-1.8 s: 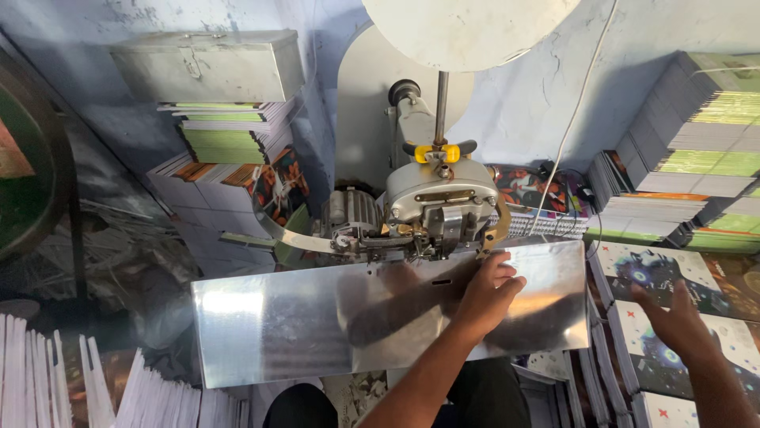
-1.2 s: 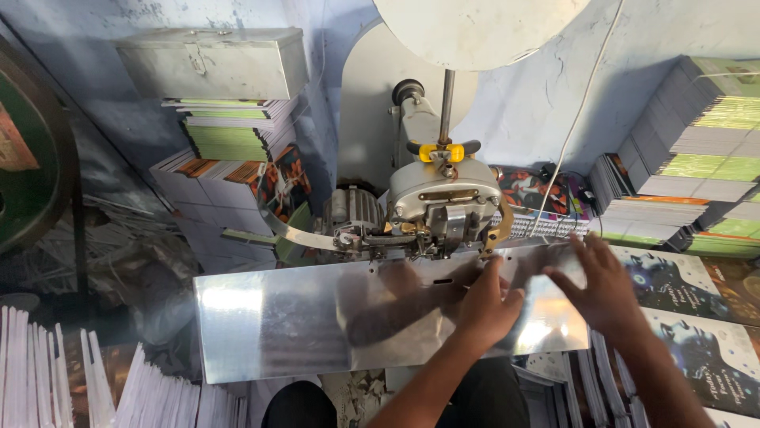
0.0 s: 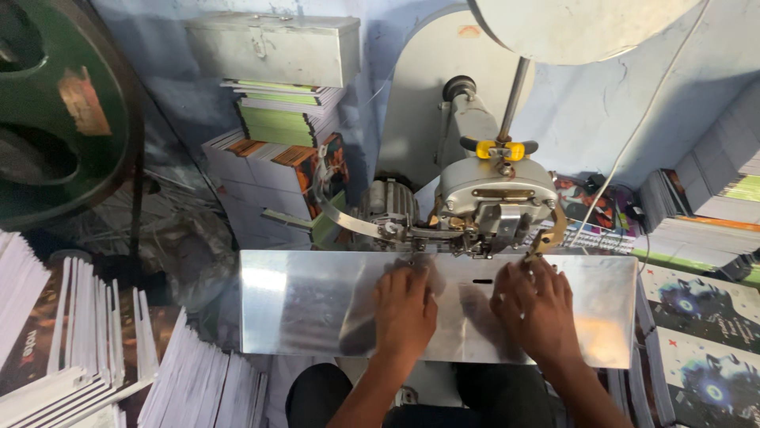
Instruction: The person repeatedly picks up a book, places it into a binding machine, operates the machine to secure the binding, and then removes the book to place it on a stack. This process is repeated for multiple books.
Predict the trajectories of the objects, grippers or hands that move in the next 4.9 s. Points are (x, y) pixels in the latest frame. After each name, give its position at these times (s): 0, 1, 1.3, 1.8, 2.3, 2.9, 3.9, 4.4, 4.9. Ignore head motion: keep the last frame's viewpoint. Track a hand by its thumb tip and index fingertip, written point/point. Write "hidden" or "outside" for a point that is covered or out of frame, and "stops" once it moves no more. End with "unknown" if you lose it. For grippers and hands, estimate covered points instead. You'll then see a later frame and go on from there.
dark blue and white "Today's Focus" notebook: (95, 418) (95, 418) (95, 418) (95, 418) outside outside outside outside outside
left hand: (431, 298)/(425, 269) (252, 349)/(232, 324) (178, 397)/(152, 378) outside outside outside outside outside outside/(195, 424)
right hand: (501, 298)/(514, 263) (380, 299)/(375, 269) (371, 293)/(368, 257) (368, 297)/(366, 259) (366, 294)/(365, 257) (362, 298)/(361, 260) (186, 386)/(191, 358) (175, 414)/(187, 405) (200, 413)/(193, 404)

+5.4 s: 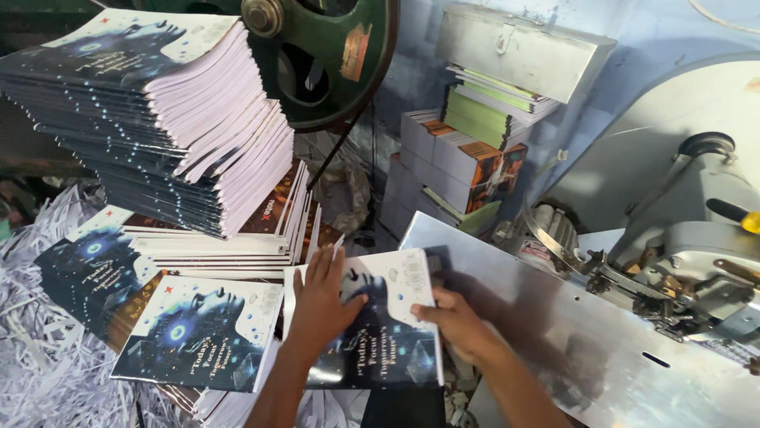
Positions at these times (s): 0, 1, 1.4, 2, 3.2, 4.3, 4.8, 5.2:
dark blue and white "Today's Focus" notebook: (362, 321) (436, 304) (447, 300) (443, 287) (400, 272) (432, 258) (445, 271) (457, 284)
left hand: (364, 299)/(340, 250) (420, 273)/(415, 239) (415, 257)/(398, 236) (375, 283)/(377, 264) (337, 288)/(345, 268) (375, 209)/(378, 203) (411, 210)/(406, 208) (423, 219)/(412, 222)
right hand: (413, 310)/(406, 296) (494, 302)/(484, 287) (510, 302)/(501, 286) (511, 298)/(505, 282) (490, 339)/(483, 325) (494, 285)/(485, 278) (520, 279)/(510, 286) (527, 286)/(522, 292)

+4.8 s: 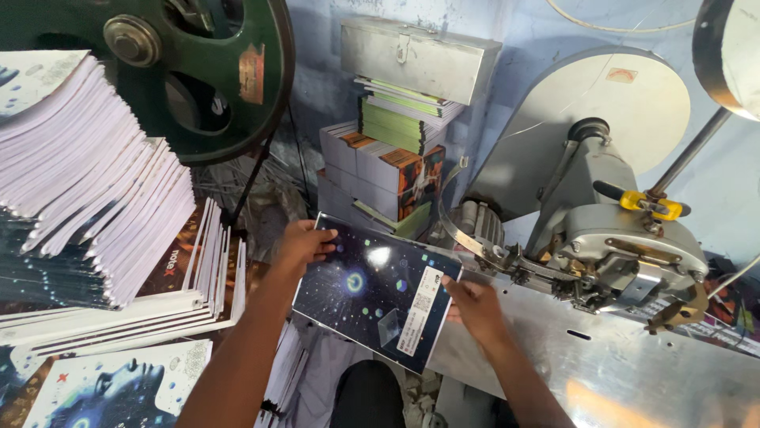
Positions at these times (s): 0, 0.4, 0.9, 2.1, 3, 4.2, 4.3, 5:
dark blue and white "Today's Focus" notebook: (374, 291) (386, 302) (410, 313) (471, 335) (516, 348) (522, 350) (523, 350) (541, 355)
left hand: (334, 232)/(330, 231) (346, 240)/(337, 244) (368, 250)/(348, 228) (426, 270)/(410, 243) (467, 285)/(451, 258) (467, 292)/(460, 271) (468, 293)/(460, 271) (482, 300)/(478, 276)
right hand: (448, 283)/(442, 291) (456, 288)/(454, 294) (483, 296)/(482, 304) (551, 314)/(548, 327) (599, 340)/(618, 308) (606, 343)/(620, 306) (606, 344)/(621, 306) (607, 342)/(636, 308)

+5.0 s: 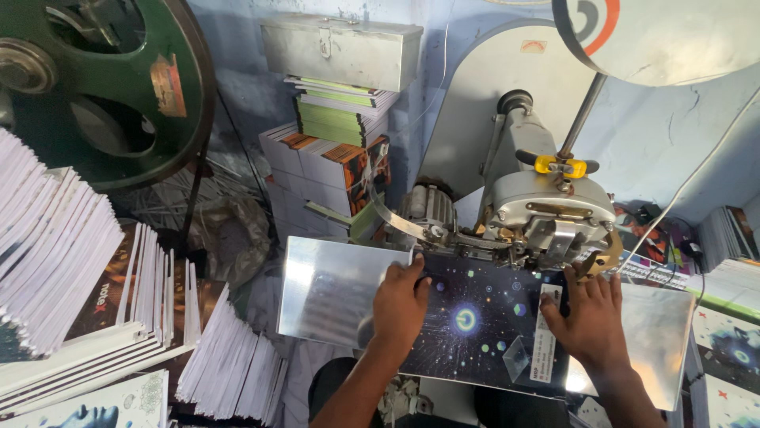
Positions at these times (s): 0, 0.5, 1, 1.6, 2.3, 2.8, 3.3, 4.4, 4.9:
dark blue and white "Today's Focus" notebook: (488, 323) (510, 328) (522, 330) (525, 332) (547, 334) (564, 337) (578, 340) (584, 339) (598, 338)
left hand: (428, 279)/(422, 257) (452, 285)/(446, 262) (462, 287)/(456, 262) (459, 290)/(458, 263) (476, 296)/(480, 270) (493, 302)/(496, 274) (506, 309)/(506, 274) (506, 310)/(509, 273) (506, 325)/(518, 280)
right hand: (547, 301)/(570, 265) (536, 295)/(548, 268) (546, 297)/(559, 265) (549, 296)/(563, 264) (543, 294)/(549, 264) (541, 284)/(541, 272) (553, 282)/(555, 274) (556, 280)/(560, 277) (593, 318)/(591, 277)

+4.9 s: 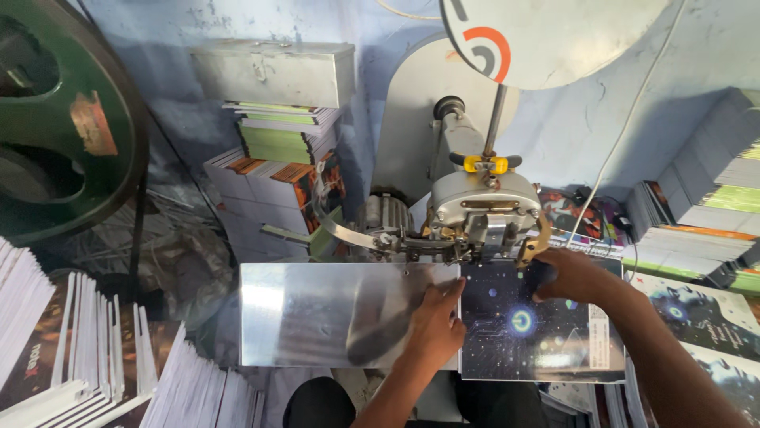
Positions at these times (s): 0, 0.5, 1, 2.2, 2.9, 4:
dark blue and white "Today's Focus" notebook: (541, 321) (559, 318) (586, 317) (698, 269) (614, 285) (612, 320)
left hand: (457, 323)/(462, 278) (453, 333)/(465, 291) (457, 338)/(466, 296) (569, 348)/(561, 300) (571, 298)/(597, 311) (571, 307)/(576, 306)
right hand: (538, 302)/(532, 263) (555, 296)/(546, 253) (580, 290)/(570, 258) (741, 276)/(757, 264) (584, 307)/(603, 264) (664, 338)/(680, 331)

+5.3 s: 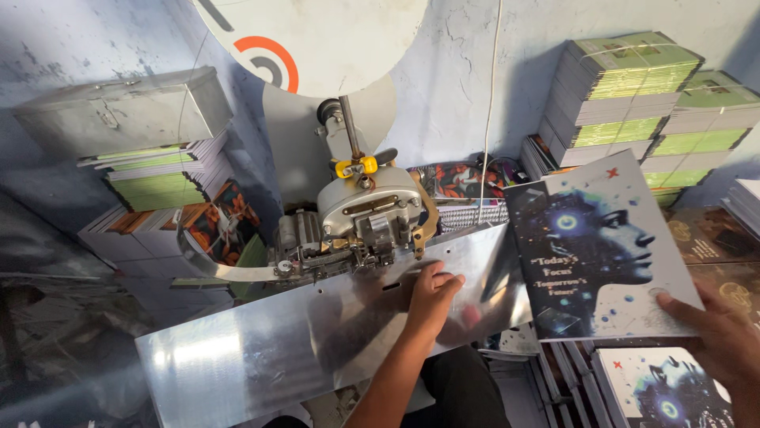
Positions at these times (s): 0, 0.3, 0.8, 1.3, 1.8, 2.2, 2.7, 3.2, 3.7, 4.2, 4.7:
dark blue and white "Today's Focus" notebook: (600, 247) (629, 246) (581, 264) (548, 271) hidden hidden hidden hidden hidden hidden hidden
left hand: (460, 279)/(443, 264) (461, 279)/(443, 263) (457, 280)/(441, 264) (454, 283)/(440, 265) (456, 286)/(441, 268) (457, 287)/(442, 265) (461, 291)/(443, 267) (445, 302)/(426, 275) (355, 320)/(346, 298) (310, 330)/(298, 306) (255, 361)/(240, 337)
right hand: (663, 296)/(658, 283) (686, 289)/(683, 276) (620, 291)/(621, 280) (580, 291)/(597, 288) (591, 268)/(613, 275) (559, 218)/(590, 196) (469, 257)/(474, 225) (457, 269)/(466, 233) (455, 271)/(464, 233) (410, 299)/(413, 271) (336, 325)/(318, 306)

